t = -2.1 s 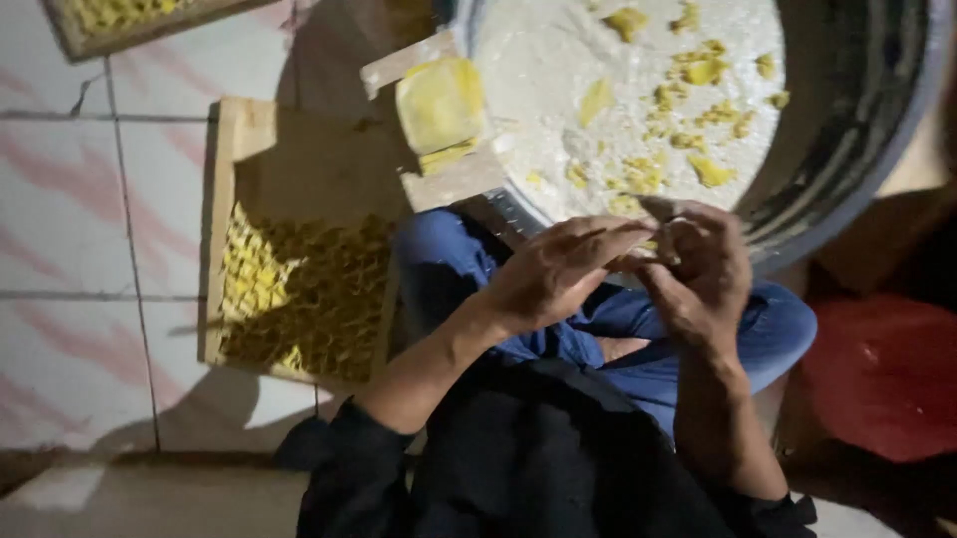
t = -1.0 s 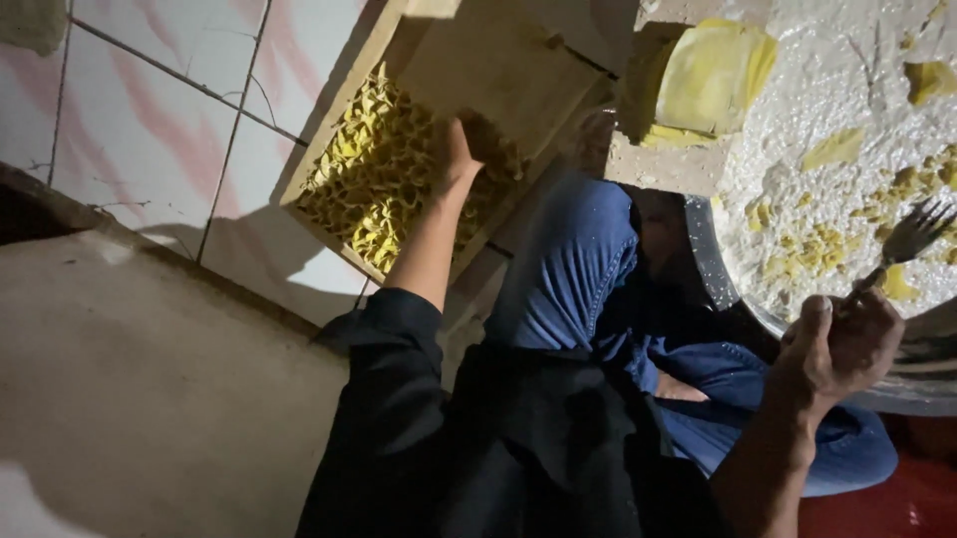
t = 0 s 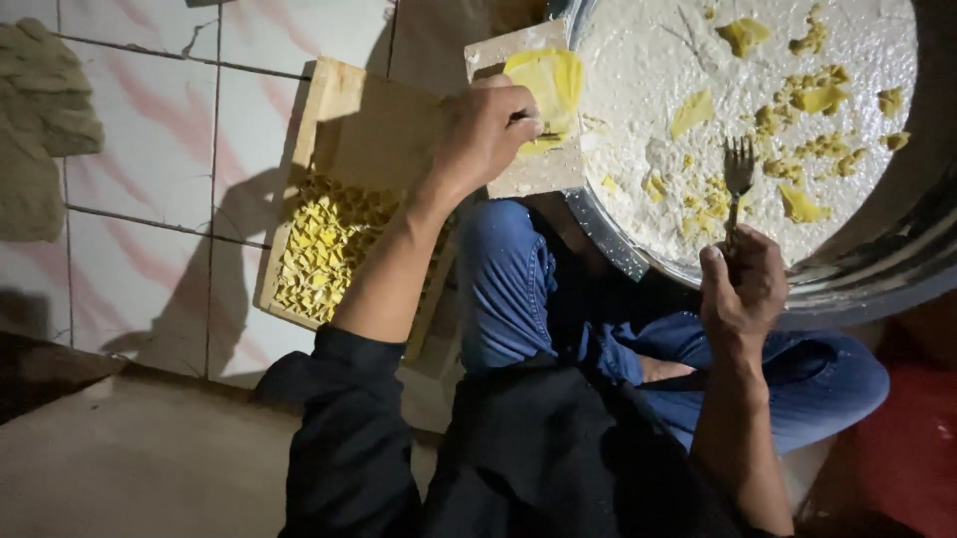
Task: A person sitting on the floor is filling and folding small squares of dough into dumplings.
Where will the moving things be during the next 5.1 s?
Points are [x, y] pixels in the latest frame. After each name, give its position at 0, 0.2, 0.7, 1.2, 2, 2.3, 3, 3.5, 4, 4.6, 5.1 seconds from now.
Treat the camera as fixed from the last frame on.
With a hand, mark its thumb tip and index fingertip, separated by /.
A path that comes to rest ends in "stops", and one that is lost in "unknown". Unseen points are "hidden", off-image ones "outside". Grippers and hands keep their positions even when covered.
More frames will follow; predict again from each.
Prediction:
metal fork: [736, 194] [742, 194] [706, 239] [672, 227] [686, 214] [719, 229] [732, 233] [715, 257] [774, 253] [823, 298] [879, 314]
yellow dumpling wrapper: [544, 90] [546, 91] [612, 137] [612, 142] [660, 169] [669, 163] [677, 210] [658, 197] [667, 211] [744, 273] [777, 292]
left hand: [538, 122]/[527, 126] [527, 84]/[518, 92] [626, 136]/[606, 112] [594, 109]/[601, 102] [626, 140]/[653, 136] [638, 141]/[658, 151] [657, 177]/[684, 193] [629, 165]/[657, 172] [652, 172]/[665, 177] [706, 318]/[749, 232] [744, 296]/[755, 272]
right hand: [713, 250]/[737, 231] [725, 245]/[737, 229] [743, 270]/[713, 246] [687, 247]/[666, 239] [688, 259]/[698, 235] [735, 282]/[729, 255] [763, 270]/[763, 264] [745, 305]/[735, 288] [758, 304]/[786, 283] [764, 297]/[779, 298] [788, 306]/[812, 301]

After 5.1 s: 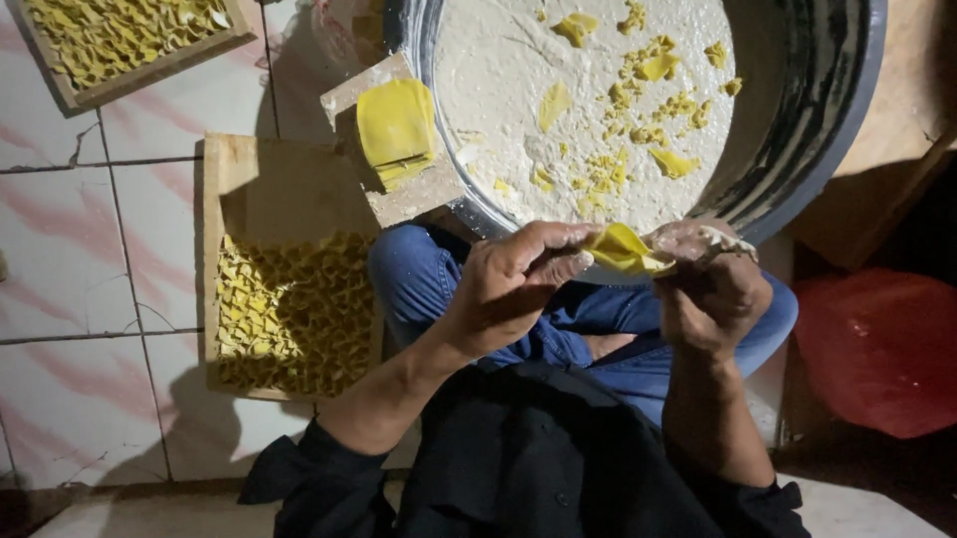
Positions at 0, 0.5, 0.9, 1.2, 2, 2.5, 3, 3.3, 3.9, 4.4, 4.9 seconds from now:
metal fork: [715, 245] [708, 225] [696, 232] [688, 227] [613, 173] [638, 151] [604, 172] [589, 177] [594, 179] [586, 184] [593, 179]
yellow dumpling wrapper: [622, 250] [615, 238] [622, 248] [615, 254] [577, 247] [507, 226] [218, 256] [256, 231] hidden hidden hidden
yellow dumpling wrapper: [395, 121] [395, 121] [395, 121] [395, 121] [395, 121] [395, 121] [395, 121] [395, 121] [395, 121] [399, 123] [345, 106]
left hand: [588, 261]/[591, 238] [590, 255]/[588, 217] [599, 253]/[598, 243] [600, 255]/[594, 250] [561, 253]/[572, 220] [504, 230]/[505, 221] [214, 258]/[209, 251] [258, 236]/[255, 228] [307, 154]/[302, 134] [393, 134]/[384, 160] [344, 106]/[321, 84]
right hand: [644, 258]/[664, 248] [642, 241]/[654, 239] [636, 251]/[652, 243] [621, 262]/[663, 255] [586, 248]/[616, 188] [617, 218]/[632, 186] [618, 209]/[614, 196] [603, 228]/[603, 202] [602, 216]/[608, 199] [594, 224]/[602, 206] [612, 221]/[604, 199]

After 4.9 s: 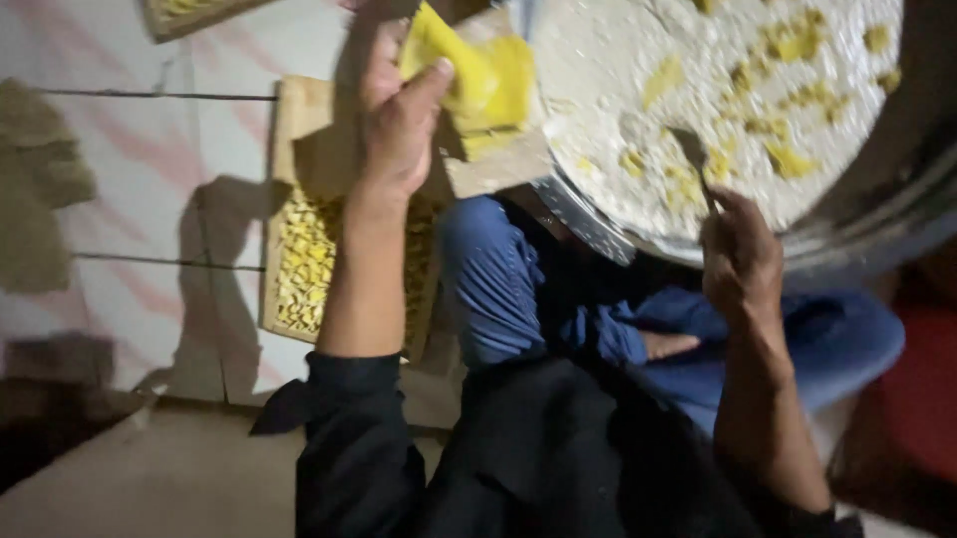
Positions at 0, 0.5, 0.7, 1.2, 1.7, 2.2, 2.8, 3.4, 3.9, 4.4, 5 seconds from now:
metal fork: [700, 172] [678, 224] [681, 217] [683, 228] [672, 192] [677, 222] [694, 211] [726, 235] [761, 254] [841, 242] [839, 274]
yellow dumpling wrapper: [447, 63] [557, 119] [565, 147] [557, 147] [639, 158] [640, 162] [642, 181] [617, 175] [682, 249] [709, 257] [735, 271]
left hand: [447, 63]/[425, 35] [552, 105]/[542, 97] [553, 125]/[551, 122] [517, 122]/[531, 116] [592, 139]/[624, 134] [602, 145]/[633, 152] [613, 161]/[631, 176] [585, 145]/[609, 149] [668, 218]/[685, 224] [681, 280]/[688, 207] [709, 275]/[707, 251]
right hand: [713, 222]/[709, 197] [729, 241]/[706, 241] [744, 228]/[706, 223] [705, 242]/[688, 231] [677, 244]/[690, 215] [716, 272]/[706, 253] [745, 256]/[736, 238] [767, 266]/[751, 248] [711, 265]/[728, 260] [759, 263]/[781, 262] [750, 281]/[773, 266]

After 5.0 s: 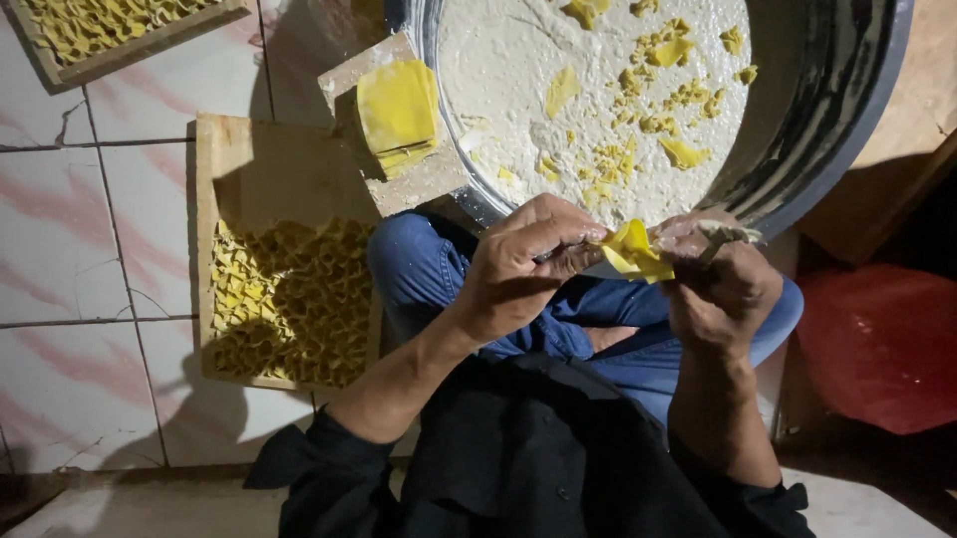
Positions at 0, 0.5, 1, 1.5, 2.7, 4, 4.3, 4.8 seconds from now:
metal fork: [718, 242] [682, 214] [688, 226] [615, 189] [614, 158] [608, 161] [630, 219] [627, 220]
yellow dumpling wrapper: [632, 251] [617, 244] [603, 252] [579, 266] hidden hidden hidden hidden
yellow dumpling wrapper: [396, 105] [396, 105] [396, 105] [396, 105] [396, 105] [315, 88] [393, 120] [476, 156]
left hand: [608, 256]/[603, 235] [611, 250]/[616, 220] [598, 253]/[601, 211] [571, 265]/[586, 242] [295, 235]/[281, 215] [256, 85]/[301, 65] [348, 108]/[380, 93] [445, 134]/[460, 123]
right hand: [649, 258]/[666, 242] [628, 255]/[656, 225] [607, 260]/[644, 215] [585, 251]/[615, 206] [602, 211]/[622, 185] [617, 209]/[616, 183] [672, 231]/[643, 220] [643, 229]/[649, 237]

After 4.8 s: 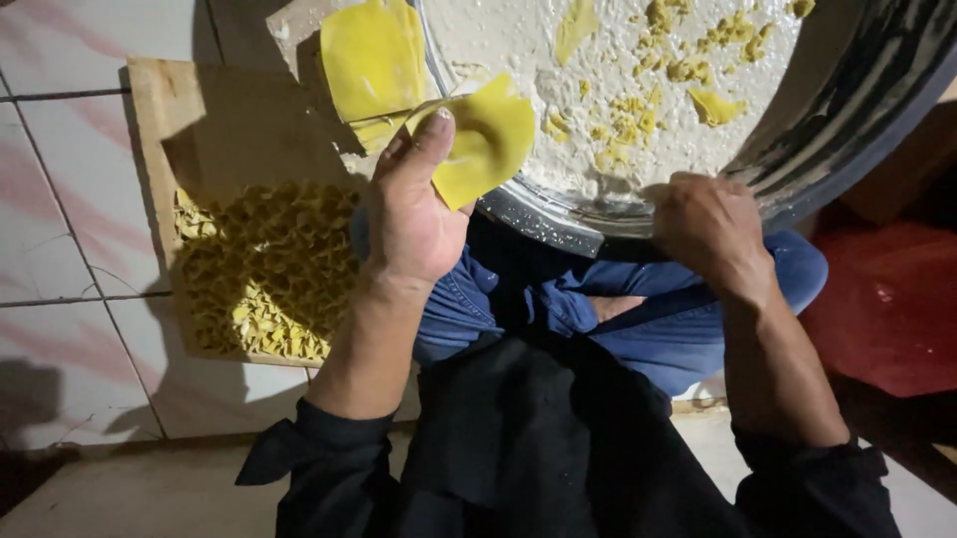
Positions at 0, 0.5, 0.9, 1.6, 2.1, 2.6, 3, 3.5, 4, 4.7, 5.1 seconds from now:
metal fork: [646, 194] [617, 185] [616, 170] [615, 184] [607, 209] [617, 205] [705, 206] [770, 225] [764, 287] [678, 177] [650, 128]
yellow dumpling wrapper: [478, 142] [511, 151] [524, 133] [557, 166] [560, 162] [540, 162] [582, 212] [638, 233] [666, 261] [610, 259] [351, 199]
left hand: [439, 118]/[458, 98] [469, 126]/[500, 111] [467, 108]/[507, 95] [509, 143]/[544, 133] [503, 131]/[553, 120] [494, 137]/[538, 122] [545, 165]/[584, 164] [595, 311]/[627, 222] [632, 280]/[643, 252] [582, 258]/[616, 237] [354, 208]/[349, 257]
right hand: [665, 206]/[670, 214] [660, 238]/[652, 215] [644, 236]/[645, 213] [656, 220]/[648, 217] [642, 251]/[628, 238] [653, 246]/[638, 227] [640, 229]/[662, 204] [674, 248]/[708, 246] [696, 291]/[714, 289] [614, 257]/[668, 197] [623, 194]/[662, 146]

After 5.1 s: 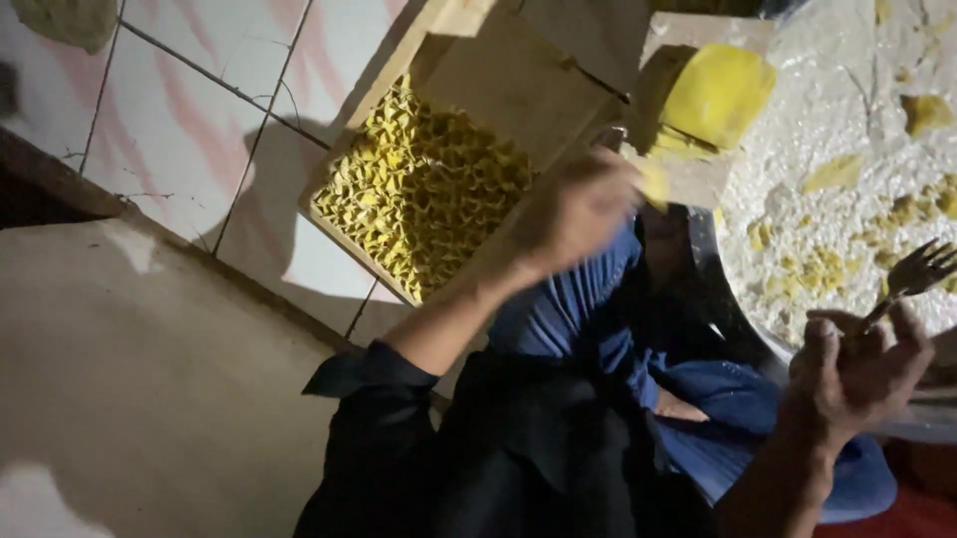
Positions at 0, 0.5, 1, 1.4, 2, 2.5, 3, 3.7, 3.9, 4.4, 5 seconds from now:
metal fork: [900, 287] [858, 276] [848, 277] [840, 277] [849, 265] [786, 313] [765, 311] [829, 294] [832, 298] [855, 317] [833, 310]
yellow dumpling wrapper: [649, 181] [420, 66] [413, 60] [426, 70] stops
yellow dumpling wrapper: [718, 94] [718, 94] [718, 94] [736, 102] [702, 24] [763, 165] [795, 179] [808, 209] [841, 250] [823, 225] [826, 239]
left hand: [632, 189]/[604, 222] [417, 68]/[417, 64] [414, 65]/[409, 42] [710, 145]/[715, 113] [681, 11]/[685, 2] [765, 132]/[767, 117] [787, 132]/[798, 127] [792, 162]/[810, 165] [836, 214]/[839, 233] [803, 194]/[824, 188] [811, 185]/[836, 198]
right hand: [832, 322]/[895, 307] [814, 308]/[845, 295] [795, 306]/[845, 290] [800, 308]/[843, 298] [826, 311]/[847, 287] [799, 331]/[783, 326] [780, 335]/[767, 321] [826, 351]/[841, 336] [841, 345]/[843, 332] [865, 382]/[871, 352] [852, 368]/[840, 357]

